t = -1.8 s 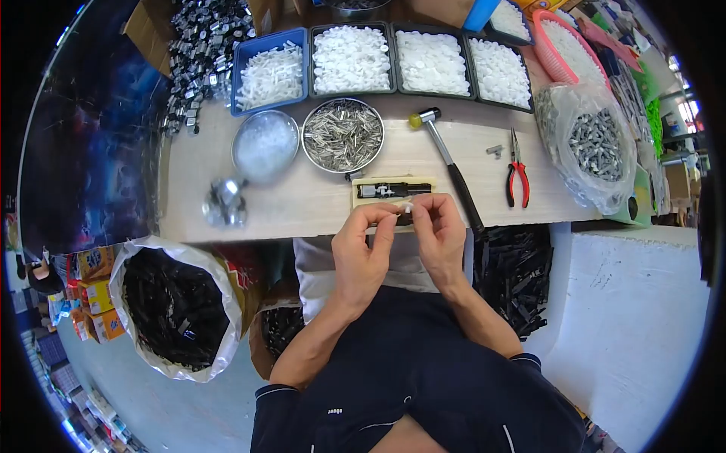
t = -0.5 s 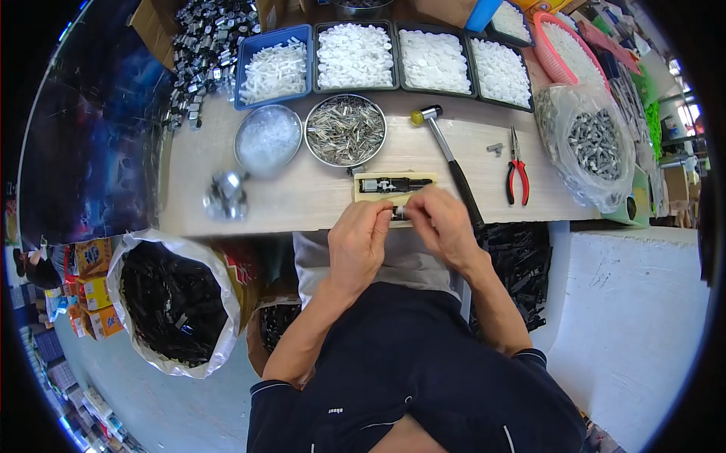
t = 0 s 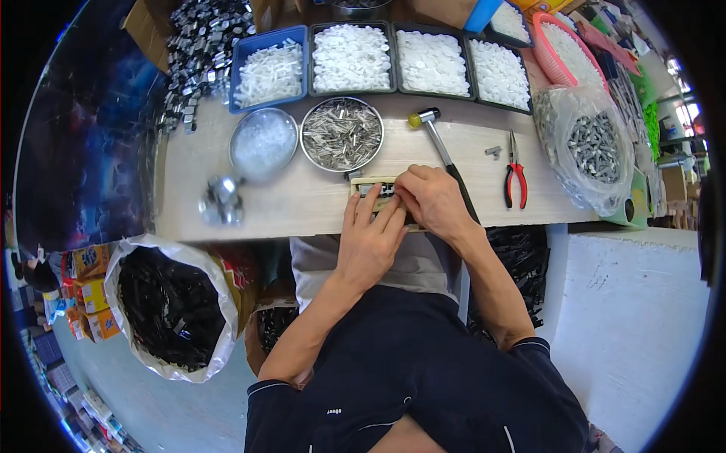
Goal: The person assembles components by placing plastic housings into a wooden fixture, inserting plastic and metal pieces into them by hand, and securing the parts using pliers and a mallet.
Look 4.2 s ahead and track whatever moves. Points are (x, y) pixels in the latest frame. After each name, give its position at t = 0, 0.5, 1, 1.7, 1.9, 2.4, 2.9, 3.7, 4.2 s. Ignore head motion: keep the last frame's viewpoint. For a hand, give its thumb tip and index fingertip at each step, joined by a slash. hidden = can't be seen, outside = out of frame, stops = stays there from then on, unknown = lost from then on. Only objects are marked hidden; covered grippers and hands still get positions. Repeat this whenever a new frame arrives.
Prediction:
small white plastic piece: hidden hidden hidden (508, 92) (488, 120) (408, 219) (402, 232) (397, 230) hidden
small metal pin: hidden hidden hidden hidden (390, 210) (404, 228) hidden hidden hidden
left hand: (402, 229)/(400, 207) (372, 165)/(375, 150) (358, 138)/(353, 136) (368, 198)/(370, 198) (384, 210)/(383, 201) (401, 233)/(393, 222) (397, 238)/(396, 234) (389, 228)/(388, 223) (388, 247)/(394, 230)
right hand: (401, 193)/(405, 190) (495, 96)/(498, 92) (490, 68)/(493, 66) (501, 86)/(500, 84) (450, 161)/(448, 155) (415, 219)/(412, 217) (408, 234)/(408, 228) (403, 246)/(404, 241) (408, 227)/(410, 217)

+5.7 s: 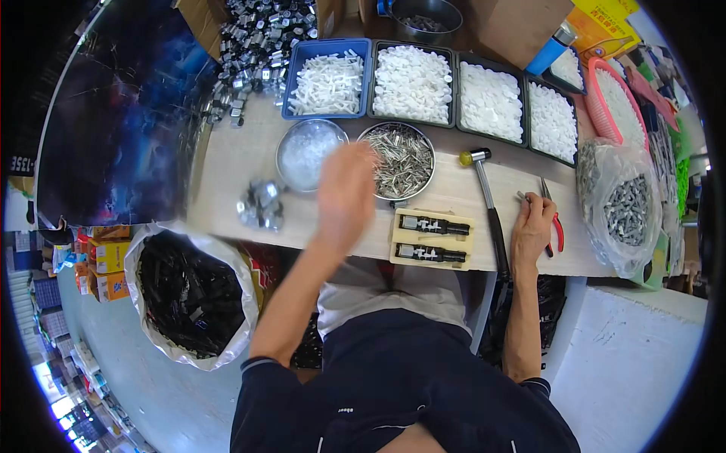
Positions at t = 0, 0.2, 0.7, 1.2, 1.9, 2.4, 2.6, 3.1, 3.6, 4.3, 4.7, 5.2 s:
gray plastic rod: (522, 197) (529, 198) (525, 198) (520, 203) (431, 233) (432, 252) (452, 235) (456, 230) (460, 229) (456, 230) (456, 230) hidden
white plastic tube: hidden hidden hidden hidden (348, 211) (413, 249) (435, 233) hidden hidden hidden hidden hidden
left hand: (371, 169)/(375, 153) (344, 87)/(346, 68) (319, 67)/(316, 66) (303, 159)/(308, 151) (349, 215)/(341, 201) (406, 252)/(407, 238) (417, 242)/(422, 227) (442, 230)/(444, 227) (440, 221)/(439, 217) (337, 72)/(330, 67) (319, 82)/(310, 76) (643, 187)/(645, 165)
right hand: (527, 201)/(530, 196) (530, 202)/(533, 197) (526, 204)/(528, 196) (524, 206)/(525, 195) (439, 243)/(441, 234) (443, 255)/(443, 250) (465, 241)/(466, 239) (467, 233)/(469, 229) (470, 238)/(471, 222) (612, 241)/(615, 232) (615, 228)/(621, 222) (647, 237)/(652, 235)

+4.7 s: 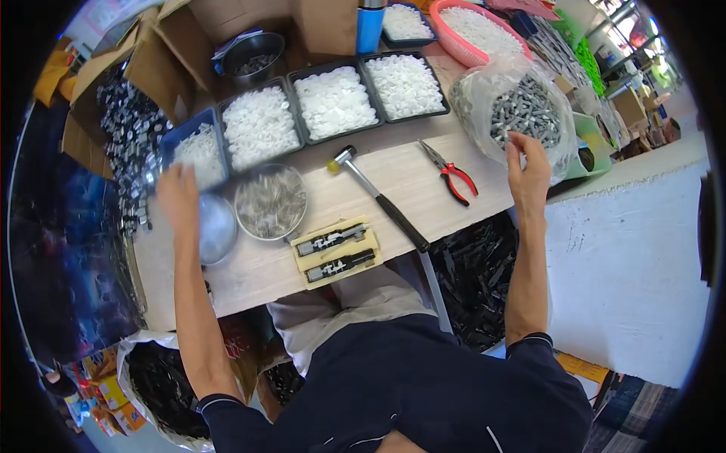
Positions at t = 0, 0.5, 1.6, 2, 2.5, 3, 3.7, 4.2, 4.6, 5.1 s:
clear plastic bag of gray parts: (520, 116) (527, 116) (518, 126) (515, 125) (516, 121) (505, 128) (509, 128) (513, 127) (514, 122) (502, 126)
left hand: (186, 167)/(179, 164) (525, 87)/(517, 65) (511, 69)/(500, 69) (496, 54)/(498, 63) (487, 75)/(475, 64) (445, 73)/(445, 82) (451, 120)/(456, 122) (467, 120)/(457, 117) (464, 108)/(453, 103) (467, 74)/(468, 83)
right hand: (513, 143)/(518, 133) (564, 130)/(571, 125) (577, 124)/(586, 120) (578, 121)/(578, 121) (575, 133)/(575, 134) (566, 164)/(559, 161) (533, 193)/(534, 186) (559, 189)/(559, 187) (547, 104)/(554, 93) (539, 72)/(538, 75)

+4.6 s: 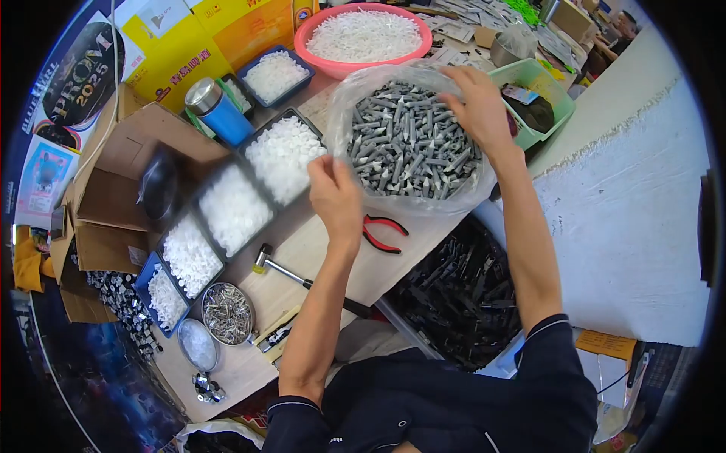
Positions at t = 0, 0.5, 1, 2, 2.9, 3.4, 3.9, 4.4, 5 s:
gray plastic rod: hidden hidden hidden hidden hidden (327, 273) (280, 357) stops
left hand: (341, 161)/(331, 158) (341, 108)/(346, 118) (391, 199)/(368, 176) (411, 202)/(405, 195) (312, 296)/(311, 283) (173, 300)/(164, 295) (172, 288)/(167, 284) (184, 348)/(179, 342) (214, 366)/(205, 360)
right hand: (446, 92)/(449, 72) (435, 47)/(436, 50) (480, 164)/(502, 143) (454, 202)/(446, 192) (401, 178)/(389, 167) (333, 273)/(326, 263) (287, 356)/(284, 351) (293, 358)/(289, 354) (289, 362)/(287, 356)

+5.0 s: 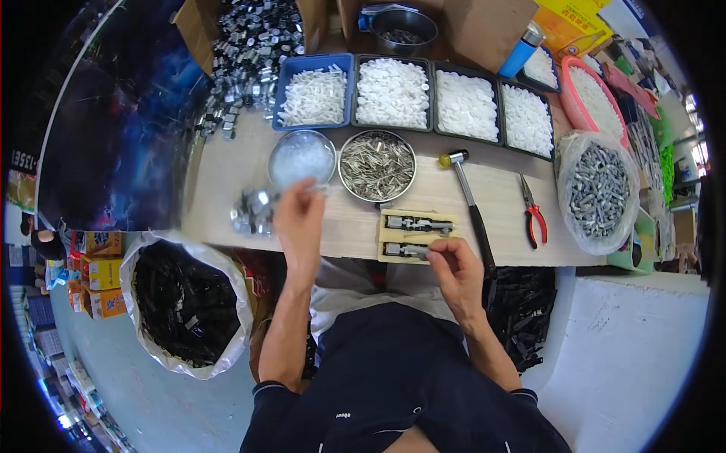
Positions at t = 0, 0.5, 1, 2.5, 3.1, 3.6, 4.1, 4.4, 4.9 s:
gray plastic rod: (419, 249) (428, 248) (442, 251) (442, 250) (442, 250) (442, 250) hidden hidden hidden
white plastic tube: (321, 189) (403, 239) (421, 248) hidden hidden hidden hidden hidden hidden
bunch of black plastic housings: hidden hidden hidden hidden hidden (503, 316) (440, 262) (425, 262) (430, 260)
left hand: (319, 197)/(314, 183) (396, 241)/(398, 229) (408, 247)/(412, 236) (391, 241)/(393, 228) (368, 249)/(373, 243) (486, 313)/(490, 284) (448, 289)/(446, 280) (430, 286)/(418, 263) (414, 280)/(413, 254)
right hand: (429, 255)/(431, 249) (438, 252)/(438, 249) (453, 254)/(455, 253) (508, 295)/(524, 288) (522, 296)/(527, 286) (533, 269)/(521, 267) (466, 242)/(468, 224) (448, 268)/(453, 239) (419, 277)/(430, 256)

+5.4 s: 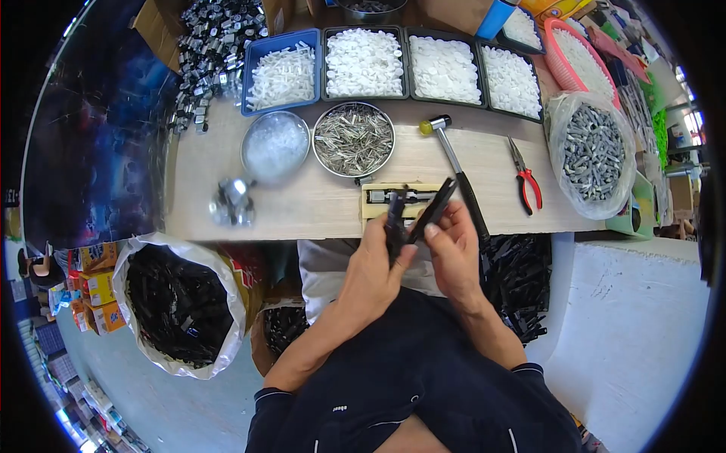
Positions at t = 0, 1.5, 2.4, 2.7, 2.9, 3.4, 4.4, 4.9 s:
yellow-tipped mallet: (459, 173) (459, 173) (459, 173) (459, 173) (459, 173) (459, 173) (459, 173) (461, 235)
bunch of black plastic housings: (395, 226) (302, 206) (318, 206) (309, 203) (308, 197) (313, 193) stops
black plastic housing: (432, 210) (404, 196) stops
black plastic housing: hidden (388, 240) (397, 226) (394, 224) (396, 223) (411, 222) stops
left hand: (413, 248)/(392, 218) (310, 198)/(326, 194) (338, 217)/(330, 218) (320, 215)/(303, 199) (324, 213)/(303, 191) (340, 218)/(327, 201) (402, 240)/(400, 229) (417, 239)/(404, 190)
right hand: (426, 227)/(429, 205) (390, 263)/(398, 249) (425, 240)/(426, 219) (420, 235)/(420, 215) (420, 236)/(422, 213) (457, 228)/(461, 207) (474, 220)/(478, 194) (469, 270)/(474, 246)

